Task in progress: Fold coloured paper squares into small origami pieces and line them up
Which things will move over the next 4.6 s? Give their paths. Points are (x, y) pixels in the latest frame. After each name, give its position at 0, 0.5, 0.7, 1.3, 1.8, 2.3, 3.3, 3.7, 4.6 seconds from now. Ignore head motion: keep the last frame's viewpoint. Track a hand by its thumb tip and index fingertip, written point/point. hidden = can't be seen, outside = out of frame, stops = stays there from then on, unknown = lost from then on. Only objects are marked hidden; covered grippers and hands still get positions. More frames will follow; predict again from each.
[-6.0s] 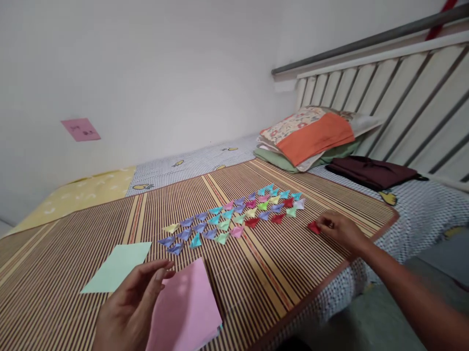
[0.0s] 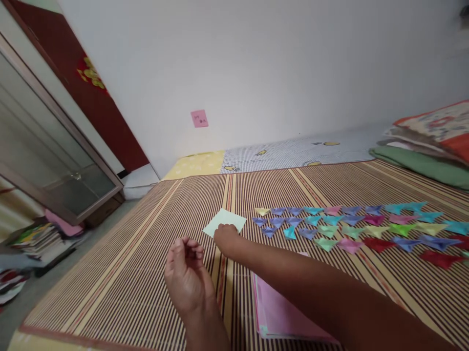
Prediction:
light green paper square: (225, 222) (249, 219) (274, 231) (297, 239) (290, 226) (280, 218) (286, 235) (283, 240) (292, 242)
left hand: (181, 238)/(183, 242) (214, 227)/(216, 223) (255, 232)/(252, 225) (274, 239)/(275, 235) (263, 235)/(265, 244) (258, 231)/(254, 242) (263, 228)/(262, 232) (281, 233)/(279, 232) (294, 239)/(269, 223)
right hand: (215, 247)/(215, 238) (268, 217)/(263, 218) (299, 236)/(289, 230) (320, 233)/(319, 244) (320, 231)/(328, 247) (320, 230)/(315, 238) (307, 229)/(304, 233) (309, 245)/(306, 248) (303, 235)/(301, 245)

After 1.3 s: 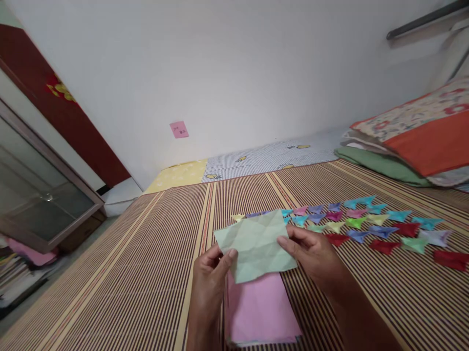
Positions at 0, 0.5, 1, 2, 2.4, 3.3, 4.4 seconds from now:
light green paper square: (256, 246) (251, 234) (241, 227) (245, 244) (240, 250) (249, 250) (254, 246)
left hand: (237, 248)/(240, 244) (228, 245)/(231, 253) (222, 242)/(221, 253) (225, 240)/(228, 242) (240, 242)/(242, 240) (252, 247)/(235, 233) (261, 252)/(262, 247)
right hand: (276, 238)/(278, 248) (277, 236)/(285, 250) (276, 235)/(275, 242) (265, 235)/(265, 239) (265, 251)/(262, 254) (260, 242)/(260, 252) (263, 235)/(251, 235)

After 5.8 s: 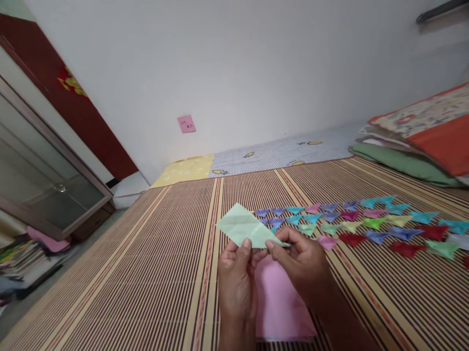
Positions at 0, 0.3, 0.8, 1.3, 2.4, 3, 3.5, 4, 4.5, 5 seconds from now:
light green paper square: (247, 228) (247, 228) (264, 243) (278, 240) (259, 237) (265, 240) (260, 240) (258, 241) (272, 256) (282, 274)
left hand: (255, 237)/(250, 231) (251, 237)/(243, 232) (261, 242)/(262, 239) (265, 250)/(268, 253) (254, 239)/(259, 249) (270, 247)/(269, 240) (261, 242)/(260, 235) (247, 235)/(249, 233) (271, 255)/(267, 251) (274, 262)/(280, 261)
right hand: (268, 240)/(274, 252) (267, 238)/(277, 253) (283, 232)/(284, 214) (291, 238)/(295, 252) (276, 242)/(283, 255) (285, 234)/(289, 225) (283, 238)/(283, 247) (286, 240)/(288, 253) (286, 242)/(283, 245) (278, 255)/(276, 260)

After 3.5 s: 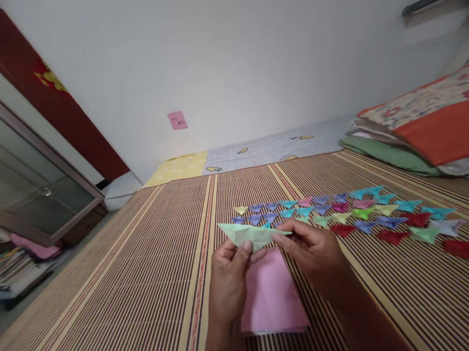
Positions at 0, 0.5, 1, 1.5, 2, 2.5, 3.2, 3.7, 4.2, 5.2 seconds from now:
light green paper square: (252, 236) (250, 237) (264, 251) (274, 269) (260, 264) (266, 256) (264, 246) (263, 245) (271, 254) (270, 251)
left hand: (254, 238)/(252, 231) (239, 232)/(241, 230) (263, 250)/(260, 246) (267, 258)/(273, 256) (251, 252)/(256, 255) (257, 242)/(247, 219) (258, 243)/(257, 227) (261, 252)/(261, 228) (259, 242)/(268, 255) (253, 237)/(261, 240)
right hand: (275, 233)/(275, 242) (278, 235)/(280, 248) (277, 237)/(275, 240) (270, 250)/(268, 255) (267, 260)/(266, 264) (267, 247)/(264, 255) (282, 234)/(268, 232) (266, 233)/(265, 228) (265, 239)/(264, 245) (274, 231)/(273, 227)

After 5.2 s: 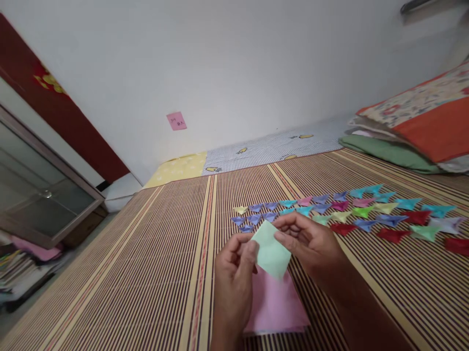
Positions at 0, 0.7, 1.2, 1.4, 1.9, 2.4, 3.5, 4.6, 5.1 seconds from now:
light green paper square: (270, 251) (271, 266) (272, 267) (273, 265) (281, 273) (271, 261) (277, 267) (285, 278) (289, 283)
left hand: (252, 237)/(261, 240) (259, 248)/(260, 240) (257, 247)/(253, 236) (255, 250)/(251, 228) (258, 251)/(265, 246) (248, 249)/(254, 251) (264, 254)/(272, 254) (270, 260)/(286, 247) (266, 259)/(282, 253)
right hand: (274, 231)/(272, 226) (270, 236)/(263, 241) (269, 242)/(263, 246) (271, 243)/(263, 236) (272, 244)/(269, 245) (281, 243)/(282, 245) (276, 247)/(279, 258) (279, 257)/(284, 266) (280, 255)/(282, 263)

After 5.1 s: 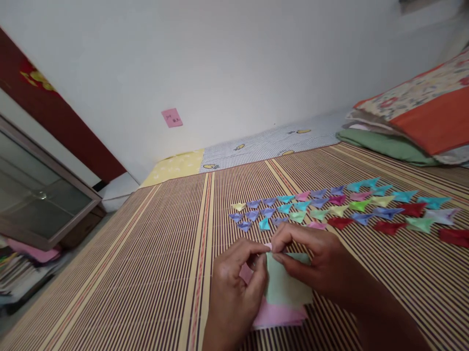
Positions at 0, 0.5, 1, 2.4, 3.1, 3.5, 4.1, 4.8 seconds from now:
light green paper square: (286, 279) (290, 281) (288, 283) (282, 285) (267, 262) (258, 258) (263, 247) (255, 246)
left hand: (263, 255)/(278, 250) (265, 259)/(279, 251) (264, 258)/(277, 249) (264, 255)/(266, 269) (262, 241)/(263, 247) (249, 235)/(248, 252) (248, 235)/(253, 231) (236, 230)/(251, 233)
right hand: (276, 252)/(278, 259) (275, 252)/(280, 259) (275, 250)/(277, 258) (270, 253)/(267, 257) (268, 240)/(272, 249) (264, 241)/(268, 247) (267, 228)/(273, 246) (265, 241)/(259, 231)

